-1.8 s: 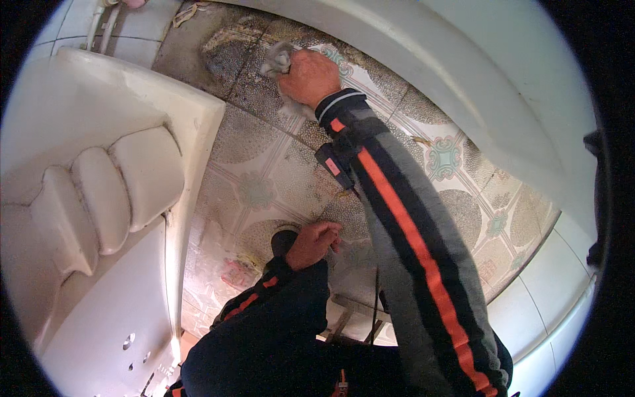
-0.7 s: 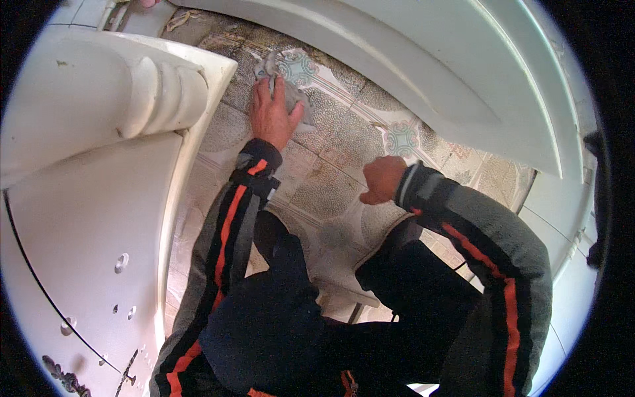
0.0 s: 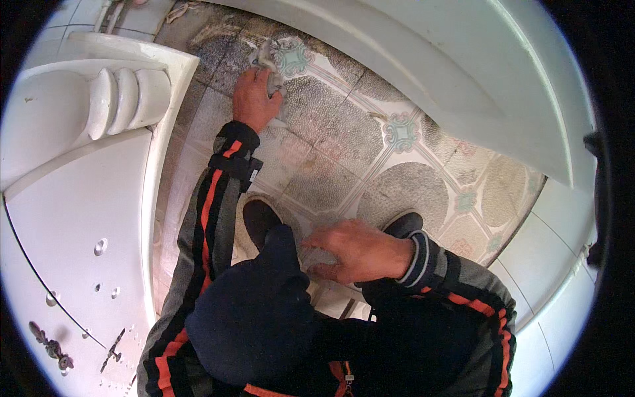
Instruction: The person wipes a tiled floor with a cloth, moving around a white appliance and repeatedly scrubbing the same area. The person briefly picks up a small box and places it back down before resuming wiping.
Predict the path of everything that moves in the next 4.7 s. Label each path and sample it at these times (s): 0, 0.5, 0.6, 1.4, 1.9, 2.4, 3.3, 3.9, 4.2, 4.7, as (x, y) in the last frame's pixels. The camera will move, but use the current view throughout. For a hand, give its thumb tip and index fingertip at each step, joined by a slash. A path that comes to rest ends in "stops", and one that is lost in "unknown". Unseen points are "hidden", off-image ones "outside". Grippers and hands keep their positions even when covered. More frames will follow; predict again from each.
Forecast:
grey cleaning cloth: (269, 73) (269, 76) (269, 76) (270, 83) (310, 110) (312, 88) (291, 91) (259, 98) (317, 167) (350, 167)
left hand: (277, 95)/(268, 69) (281, 83)/(263, 62) (281, 79)/(264, 60) (280, 99)/(269, 70) (314, 120)/(311, 105) (322, 88)/(309, 81) (292, 80)/(279, 77) (252, 86)/(238, 85) (320, 171)/(314, 160) (339, 168)/(336, 166)
right hand: (318, 272)/(309, 247) (322, 256)/(314, 232) (320, 254)/(313, 231) (318, 245)/(316, 228) (320, 246)/(317, 229) (326, 244)/(321, 226) (342, 269)/(345, 262) (339, 275)/(342, 271) (332, 276)/(335, 269) (333, 281)/(333, 272)

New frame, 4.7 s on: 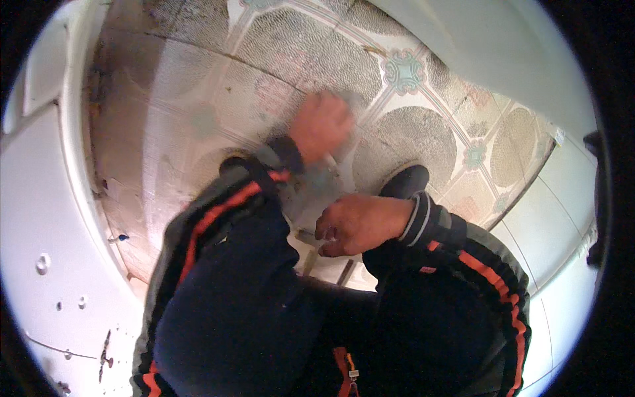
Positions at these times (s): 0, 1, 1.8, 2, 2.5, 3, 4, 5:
grey cleaning cloth: (342, 112) (300, 48) (289, 34) outside outside (256, 7) (255, 1) outside
left hand: (329, 114)/(326, 111) (306, 49)/(294, 41) (286, 13)/(271, 3) outside outside outside outside outside
right hand: (328, 250)/(328, 238) (324, 244)/(330, 235) (332, 226)/(330, 219) (337, 218)/(332, 208) (344, 196)/(334, 183) (328, 193)/(317, 185) (322, 195)/(321, 192) (333, 195)/(328, 188)

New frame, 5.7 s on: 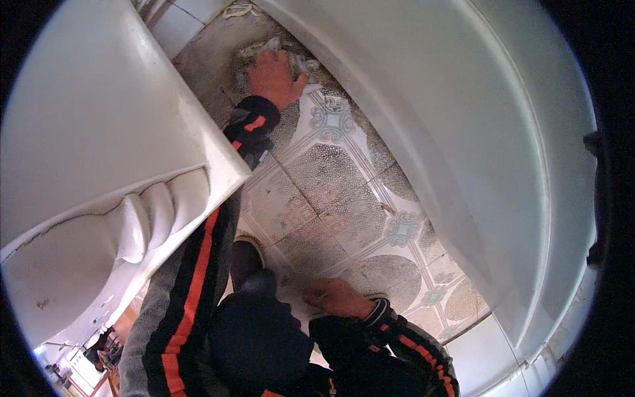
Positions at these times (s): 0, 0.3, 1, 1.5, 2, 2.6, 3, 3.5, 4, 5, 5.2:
grey cleaning cloth: (286, 60) (311, 89) (300, 54) (281, 52) (308, 88) (285, 62) (283, 58) (278, 50) (282, 48) (280, 52) (292, 67)
left hand: (299, 73)/(281, 61) (314, 100)/(306, 81) (307, 65)/(298, 54) (290, 65)/(278, 55) (308, 97)/(307, 86) (288, 70)/(282, 58) (285, 68)/(280, 54) (279, 58)/(275, 46) (281, 56)/(275, 43) (283, 63)/(277, 56) (282, 68)/(279, 62)

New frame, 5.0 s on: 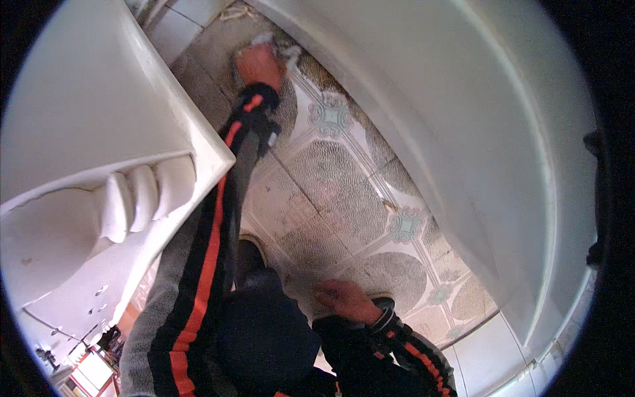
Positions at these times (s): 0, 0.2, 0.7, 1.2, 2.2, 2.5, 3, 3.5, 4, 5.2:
grey cleaning cloth: (277, 52) (289, 66) (270, 54) (266, 52) (302, 96) (243, 65) (271, 89) (289, 89) (299, 107) (284, 99)
left hand: (280, 62)/(274, 56) (280, 67)/(276, 61) (268, 61)/(260, 48) (262, 58)/(255, 48) (293, 93)/(290, 82) (258, 73)/(249, 63) (267, 92)/(258, 76) (277, 92)/(271, 82) (292, 103)/(286, 94) (282, 112)/(281, 96)
right hand: (317, 298)/(316, 290) (314, 299)/(313, 293) (315, 298)/(315, 292) (318, 298)/(317, 292) (310, 302)/(311, 298) (318, 300)/(319, 294) (308, 301)/(310, 295) (315, 304)/(314, 296) (332, 299)/(331, 288) (328, 307)/(325, 294)

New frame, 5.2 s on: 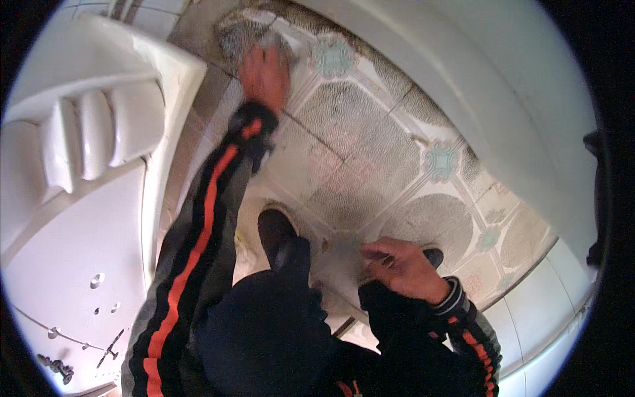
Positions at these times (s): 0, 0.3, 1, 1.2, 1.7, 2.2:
grey cleaning cloth: (279, 55) (283, 67) (291, 19) (321, 37) (321, 36) (331, 42)
left hand: (281, 69)/(275, 52) (287, 79)/(283, 67) (296, 19)/(284, 18) (318, 37)/(307, 30) (332, 50)/(314, 28) (333, 64)/(321, 31)
right hand: (372, 267)/(366, 253) (369, 266)/(367, 254) (369, 262)/(369, 250) (365, 264)/(363, 252) (355, 270)/(353, 254) (360, 268)/(356, 255)

